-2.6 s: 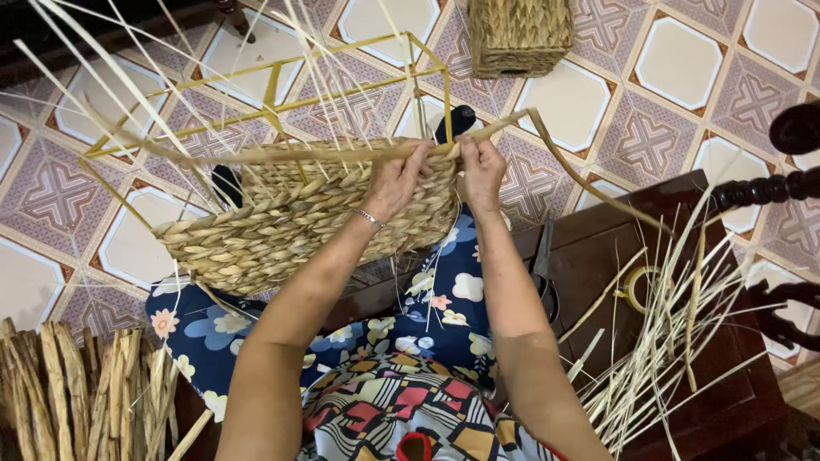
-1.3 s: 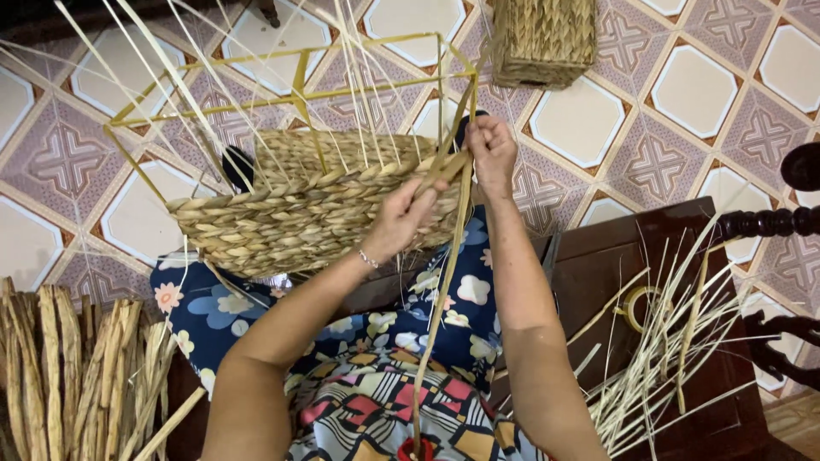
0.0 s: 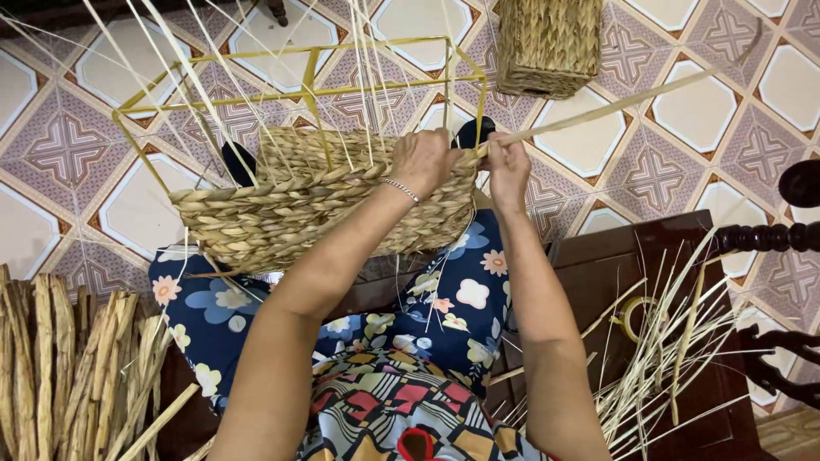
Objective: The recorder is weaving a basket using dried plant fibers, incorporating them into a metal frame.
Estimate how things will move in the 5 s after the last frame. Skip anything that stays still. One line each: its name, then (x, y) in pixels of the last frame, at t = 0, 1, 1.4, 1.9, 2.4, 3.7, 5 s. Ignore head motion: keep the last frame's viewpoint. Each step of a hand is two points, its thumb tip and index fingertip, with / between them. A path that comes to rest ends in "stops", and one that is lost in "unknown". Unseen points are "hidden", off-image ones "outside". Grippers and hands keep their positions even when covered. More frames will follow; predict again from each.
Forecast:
brownish dried fiber strand: (621, 102) (343, 191) (402, 208) (359, 248) (325, 234) (376, 215) (350, 84)
left hand: (459, 154)/(440, 147) (416, 175)/(434, 162) (397, 197)/(396, 185) (406, 221)/(403, 178) (413, 153)/(409, 119) (369, 181)/(365, 186) (394, 148)/(404, 153)
right hand: (493, 141)/(491, 135) (464, 149)/(450, 139) (455, 146)/(464, 152) (449, 138)/(466, 115) (446, 153)/(440, 146) (432, 142)/(441, 150) (432, 145)/(430, 140)

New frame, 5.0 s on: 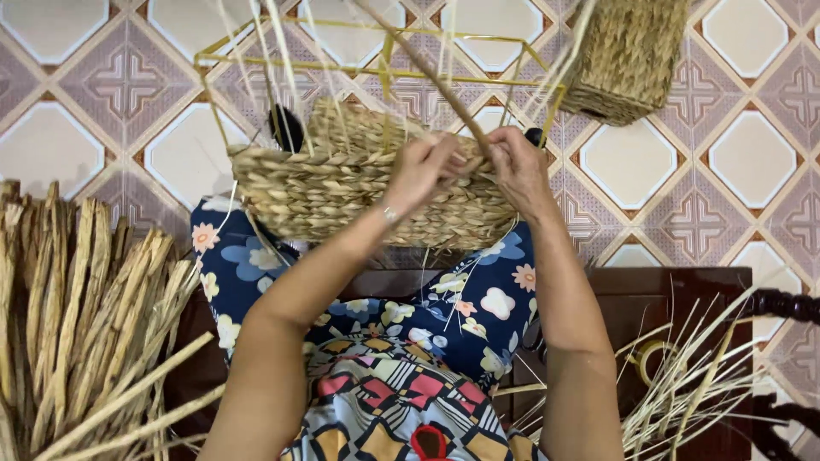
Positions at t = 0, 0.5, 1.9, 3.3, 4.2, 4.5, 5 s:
partly woven basket on yellow metal frame: (374, 164) (375, 162) (383, 162) (384, 167) (393, 162) (388, 165) (384, 166)
brownish dried fiber strand: (425, 69) (401, 242) (298, 134) (402, 206) (416, 82) (401, 230) (399, 235)
left hand: (453, 141)/(461, 148) (407, 160)/(412, 148) (433, 161)/(428, 162) (392, 205)/(396, 161) (432, 138)/(431, 144) (418, 170)/(421, 150) (349, 161)/(349, 155)
right hand: (492, 146)/(491, 140) (462, 150)/(461, 143) (465, 155)/(459, 143) (452, 137)/(468, 122) (461, 147)/(464, 137) (446, 156)/(437, 149) (442, 141)/(450, 146)

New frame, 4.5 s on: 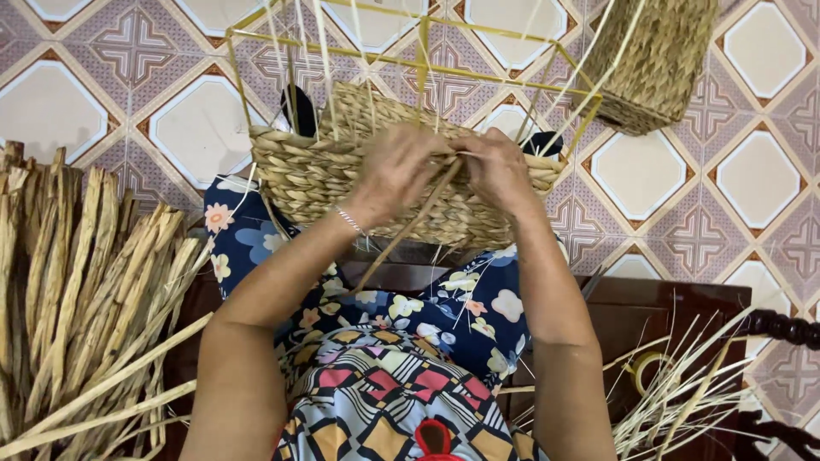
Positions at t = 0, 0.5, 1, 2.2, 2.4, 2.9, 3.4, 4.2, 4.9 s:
brownish dried fiber strand: (410, 224) (407, 228) (410, 226) (406, 228) (407, 226) (405, 226) (428, 154) (387, 100) (409, 168)
long tan dried fiber strand: hidden hidden hidden (263, 201) (266, 191) (278, 168) (272, 181) (272, 255) (385, 205)
left hand: (435, 164)/(440, 144) (364, 149)/(365, 143) (141, 237)/(126, 228) (425, 150)/(424, 133) (426, 147)/(430, 137) (446, 156)/(442, 151) (426, 160)/(425, 147) (431, 153)/(435, 160) (389, 163)/(394, 156)
right hand: (463, 152)/(454, 145) (460, 137)/(467, 143) (459, 139)/(466, 142) (467, 147)/(472, 132) (471, 154)/(472, 151) (464, 161)/(471, 162) (449, 141)/(448, 135) (450, 143)/(450, 138) (438, 137)/(452, 148)

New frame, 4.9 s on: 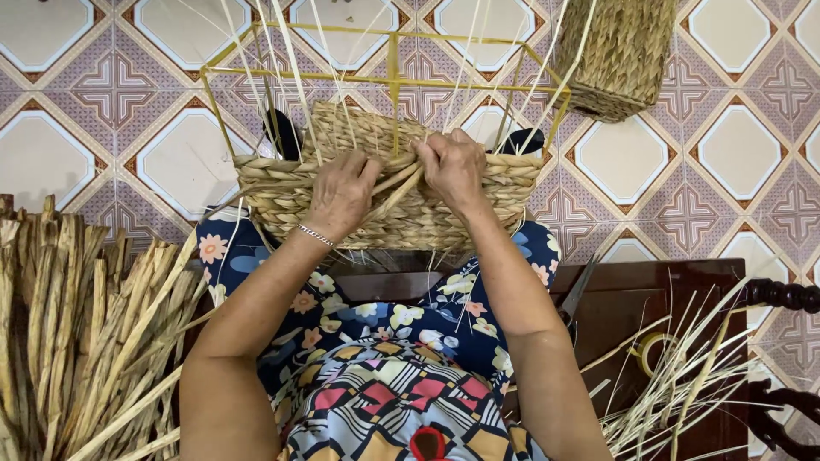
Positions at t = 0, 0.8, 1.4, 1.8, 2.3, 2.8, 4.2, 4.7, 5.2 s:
brownish dried fiber strand: (391, 177) (305, 160) (314, 167) (333, 176) (356, 186) (377, 196) (365, 188) stops
long tan dried fiber strand: (372, 215) (262, 265) (282, 117) (269, 85) (338, 252) (420, 286) (390, 138) (426, 123) (371, 127)
left hand: (371, 173)/(375, 167) (381, 208)/(369, 193) (387, 165)/(390, 152) (381, 145)/(391, 126) (367, 140)/(371, 130) (366, 170)/(366, 144) (298, 162)/(310, 167) (322, 169)/(331, 166) (258, 186)/(256, 178)
right hand: (415, 144)/(430, 153) (431, 139)/(427, 138) (413, 148)/(413, 141) (420, 129)/(422, 112) (404, 145)/(407, 138) (423, 135)/(419, 133) (431, 167)/(428, 159) (437, 167)/(442, 137) (441, 173)/(447, 146)

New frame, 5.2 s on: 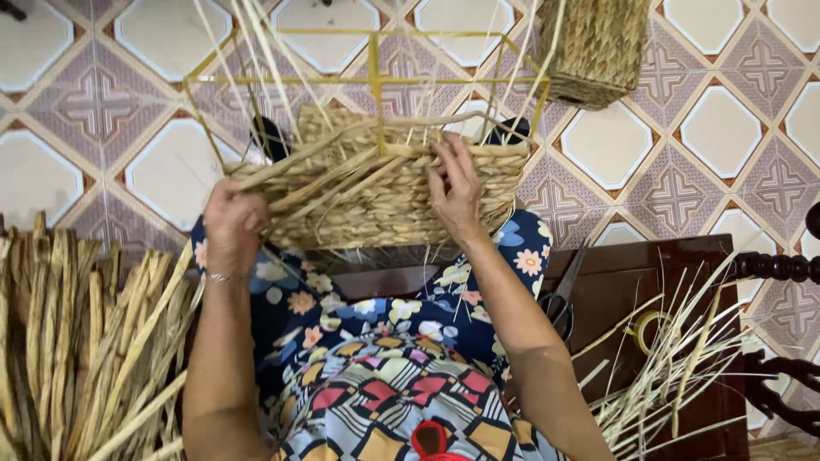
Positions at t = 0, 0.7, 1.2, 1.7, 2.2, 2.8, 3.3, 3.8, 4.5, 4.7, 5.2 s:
partly woven basket on yellow metal frame: (375, 164) (376, 163) (383, 163) (380, 169) (387, 171) (385, 169) (387, 167) (388, 164) (397, 164) (394, 158) (391, 169)
brownish dried fiber strand: (359, 187) (359, 187) (359, 187) (359, 187) (371, 187) (324, 103) (385, 91) (282, 150) (348, 166) hidden hidden
long tan dried fiber strand: (359, 125) (364, 131) (368, 129) (213, 177) (209, 178) (183, 199) (228, 280) (224, 295) (246, 290) (239, 299) (273, 175)
left hand: (248, 190)/(245, 183) (235, 178)/(246, 179) (265, 169)/(267, 166) (127, 179)/(142, 178) (368, 207)/(342, 189) (365, 180)/(372, 157) (370, 149)/(373, 155) (369, 186)/(362, 158) (345, 199)/(333, 162) (353, 233)/(351, 190) (357, 182)/(363, 162)
right hand: (432, 169)/(436, 141) (504, 146)/(513, 129) (503, 134)/(508, 137) (514, 142)/(527, 128) (391, 161)/(375, 145) (385, 164)/(384, 149) (392, 160)/(391, 148) (379, 157)/(371, 155) (386, 137)/(385, 122) (388, 150)/(369, 138) (377, 166)/(375, 163)

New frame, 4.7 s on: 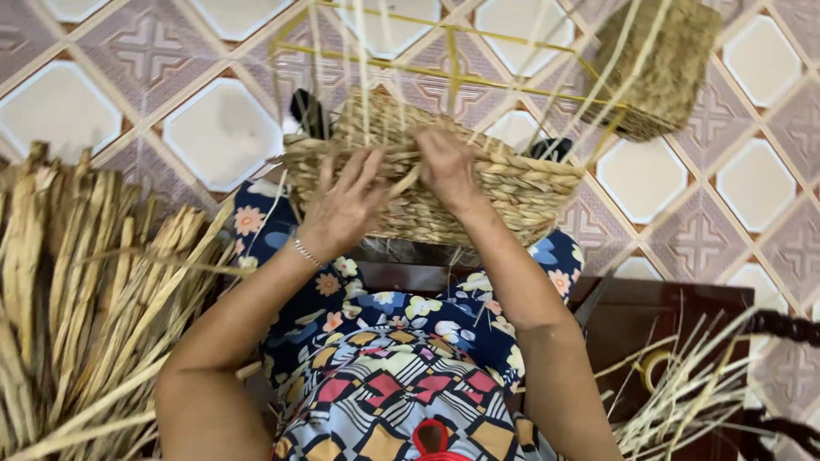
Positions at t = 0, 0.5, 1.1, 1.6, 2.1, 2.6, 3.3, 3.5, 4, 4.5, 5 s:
brownish dried fiber strand: hidden hidden hidden (379, 194) (379, 187) (376, 158) (372, 114) (375, 122) (347, 127) hidden hidden
long tan dried fiber strand: (263, 271) (312, 152) (300, 143) (230, 152) (235, 180) (233, 172) (245, 205) (240, 189) (249, 251) (246, 256) (254, 251)
left hand: (384, 222)/(389, 179) (395, 172)/(404, 153) (375, 166)/(391, 178) (373, 166)/(369, 119) (361, 154)/(353, 155) (366, 175)/(369, 159) (388, 151)/(383, 158) (389, 153)/(393, 121) (380, 179)/(382, 184) (365, 140)/(320, 80) (370, 155)/(360, 153)
right hand: (429, 145)/(413, 130) (414, 159)/(413, 156) (410, 143)/(417, 125) (403, 156)/(407, 150) (409, 133)/(422, 122) (395, 174)/(391, 147) (407, 154)/(409, 154) (405, 158)/(412, 159) (396, 152)/(393, 143) (403, 163)/(392, 158) (405, 132)/(407, 135)

